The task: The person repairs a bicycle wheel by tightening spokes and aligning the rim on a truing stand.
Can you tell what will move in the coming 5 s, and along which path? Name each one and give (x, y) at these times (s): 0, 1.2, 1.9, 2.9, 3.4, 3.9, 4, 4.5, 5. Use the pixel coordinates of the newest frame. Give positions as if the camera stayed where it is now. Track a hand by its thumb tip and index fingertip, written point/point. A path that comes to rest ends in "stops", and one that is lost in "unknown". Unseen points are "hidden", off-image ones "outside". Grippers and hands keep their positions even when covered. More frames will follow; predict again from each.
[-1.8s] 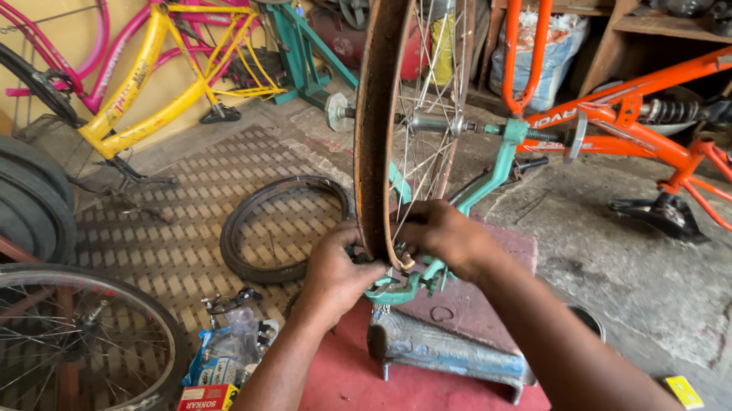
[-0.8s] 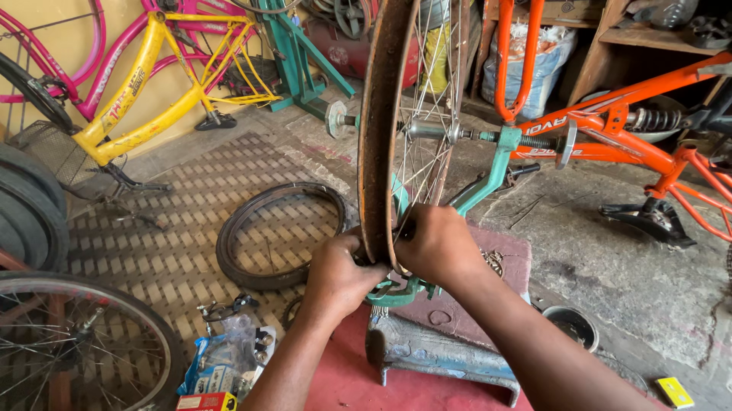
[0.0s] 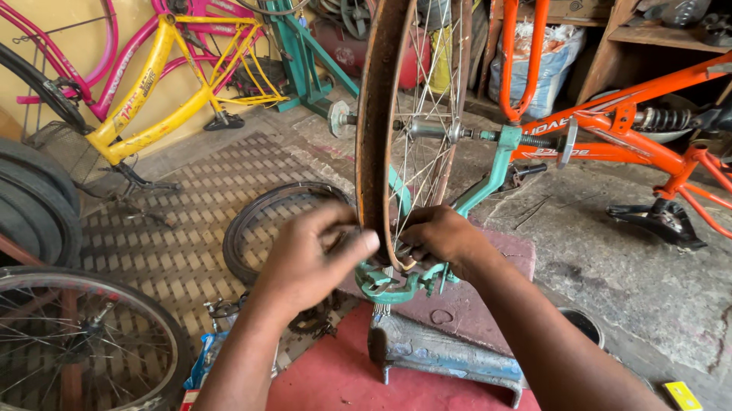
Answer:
rusty spoked bicycle wheel: (409, 126) (414, 132) (410, 133) (408, 132) (414, 132) (414, 132) (413, 134) (414, 133) (448, 131)
mint green truing stand: (444, 219) (438, 228) (434, 230) (442, 224) stops
small metal spoke wrench: (405, 247) (478, 270) (478, 277) hidden hidden hidden hidden hidden hidden
left hand: (372, 241)/(363, 228) (377, 191)/(378, 206) (380, 226)/(371, 225) (377, 296)/(365, 212) (396, 304)/(395, 258) (386, 287)/(386, 269) (386, 290)/(392, 268) (399, 288)/(402, 266) (428, 291)/(423, 270)
right hand: (400, 235)/(396, 236) (440, 282)/(444, 276) (436, 291)/(442, 278) (456, 279)/(463, 259) (453, 277)/(458, 268) (456, 287)/(462, 256) (458, 287)/(462, 245) (460, 265)/(464, 281) (472, 253)/(469, 263)

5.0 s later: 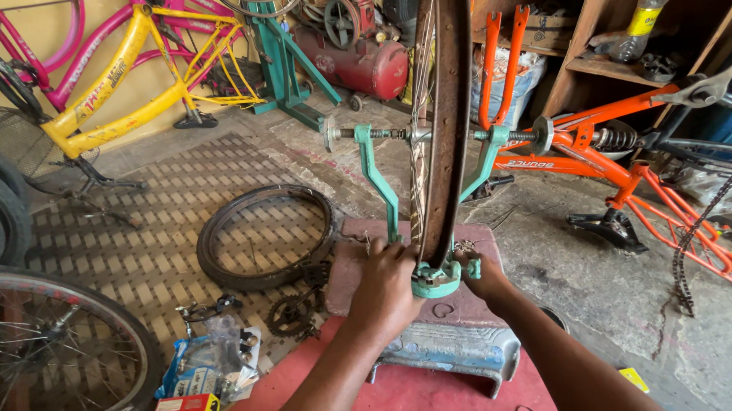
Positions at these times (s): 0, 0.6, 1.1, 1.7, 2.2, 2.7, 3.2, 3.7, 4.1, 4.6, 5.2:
rusty spoked bicycle wheel: (440, 134) (445, 132) (443, 137) (451, 138) (456, 132) (452, 135) (438, 134) (439, 136) (438, 133) (442, 134) (428, 131)
left hand: (423, 282)/(418, 262) (426, 311)/(408, 251) (379, 241)/(368, 262) (415, 273)/(430, 267) (423, 267)/(436, 269) (426, 270)/(429, 262) (369, 260)/(380, 274) (436, 115)/(430, 95) (378, 231)/(383, 235) (396, 239)/(394, 243) (427, 261)/(423, 252)
right hand: (456, 251)/(452, 261) (482, 218)/(482, 216) (456, 267)/(461, 259) (453, 274)/(459, 266) (435, 273)/(450, 263) (446, 277)/(463, 274) (490, 242)/(491, 237) (488, 247)/(493, 241) (493, 249)/(497, 242) (492, 248)/(495, 243) (467, 213)/(460, 198)

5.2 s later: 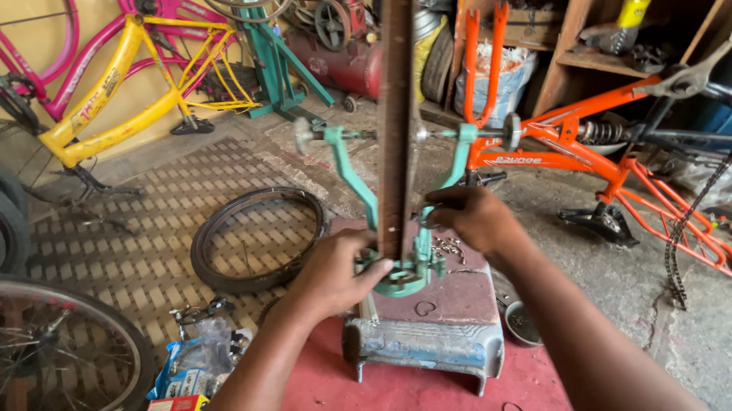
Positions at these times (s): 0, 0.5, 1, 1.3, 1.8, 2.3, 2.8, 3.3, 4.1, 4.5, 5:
rusty spoked bicycle wheel: (397, 132) (380, 135) (378, 133) (381, 133) (385, 134) (392, 132) stops
left hand: (389, 266)/(387, 256) (396, 262)/(398, 248) (397, 260)/(400, 246) (397, 260)/(399, 248) (399, 260)/(402, 252) (393, 259)/(391, 256) (390, 213)/(380, 217) (392, 213)/(385, 219) (390, 221)/(381, 227) stops
right hand: (434, 216)/(430, 199) (417, 243)/(403, 230) (401, 240)/(409, 241) (415, 249)/(399, 236) (405, 246)/(397, 234) (408, 241)/(414, 246) (407, 245)/(392, 242) (402, 247)/(388, 232) (410, 248)/(399, 225) (407, 241)/(414, 237) (402, 243)/(415, 235)

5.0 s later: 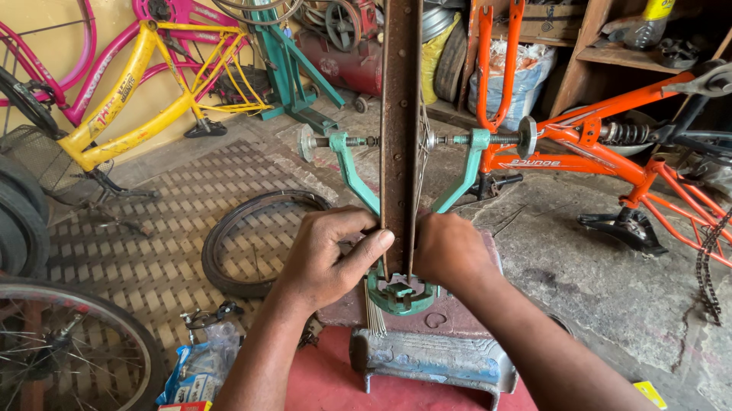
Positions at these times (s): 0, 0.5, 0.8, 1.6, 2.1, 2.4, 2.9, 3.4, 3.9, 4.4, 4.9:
left hand: (387, 234)/(385, 238) (384, 232)/(381, 233) (387, 236)/(376, 238) (391, 238)/(380, 241) (387, 237)/(380, 238) (389, 239)/(384, 239) (405, 256)/(391, 252) (412, 273)/(416, 259) (412, 277)/(418, 261) (415, 277)/(418, 263) (411, 275)/(410, 261)
right hand: (409, 253)/(423, 244) (415, 260)/(402, 248) (406, 254)/(392, 241) (411, 258)/(398, 246) (399, 255)/(417, 242) (415, 257)/(402, 244) (419, 248)/(412, 238) (436, 235)/(428, 225) (420, 244)/(424, 246) (431, 253)/(417, 243) (423, 238)/(416, 234)

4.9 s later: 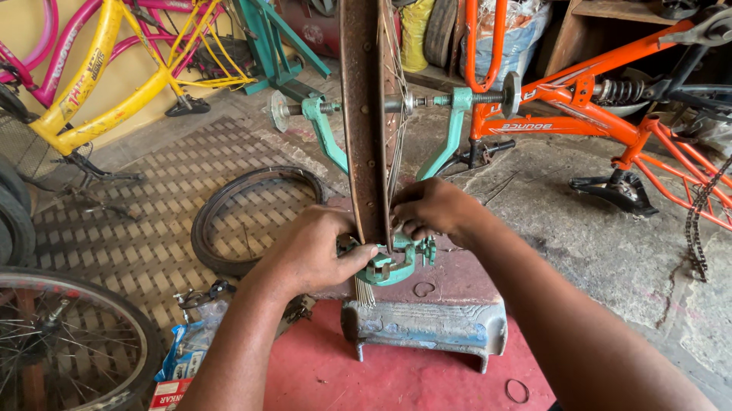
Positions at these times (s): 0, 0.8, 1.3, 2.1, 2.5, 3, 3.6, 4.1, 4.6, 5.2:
right hand: (394, 214)/(388, 210) (391, 204)/(400, 217) (387, 210)/(402, 220) (387, 224)/(381, 220) (386, 221)/(398, 221) (391, 227)/(382, 222) (384, 216)/(387, 220) (390, 219)/(404, 217) (393, 223)/(383, 219) (392, 217)/(392, 216)

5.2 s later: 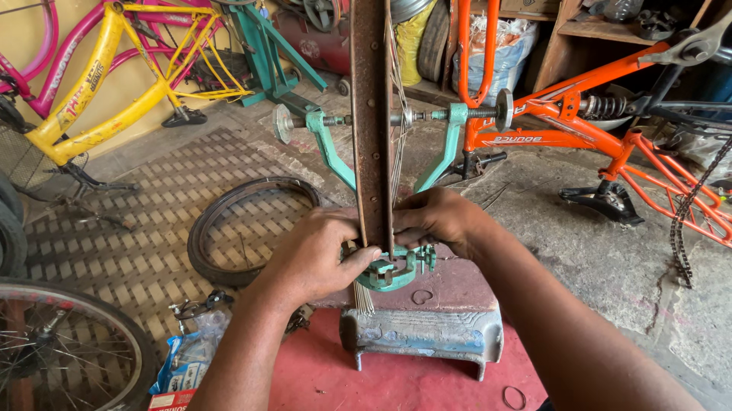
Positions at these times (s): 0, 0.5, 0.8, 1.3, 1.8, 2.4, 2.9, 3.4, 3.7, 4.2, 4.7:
right hand: (393, 222)/(393, 222) (390, 230)/(399, 222) (396, 232)/(383, 221) (406, 215)/(398, 209) (399, 224)/(412, 231) (393, 234)/(382, 224) (400, 213)/(395, 205) (390, 223)/(392, 223) (396, 233)/(387, 222) (396, 233)/(379, 220) (399, 217)/(413, 221)

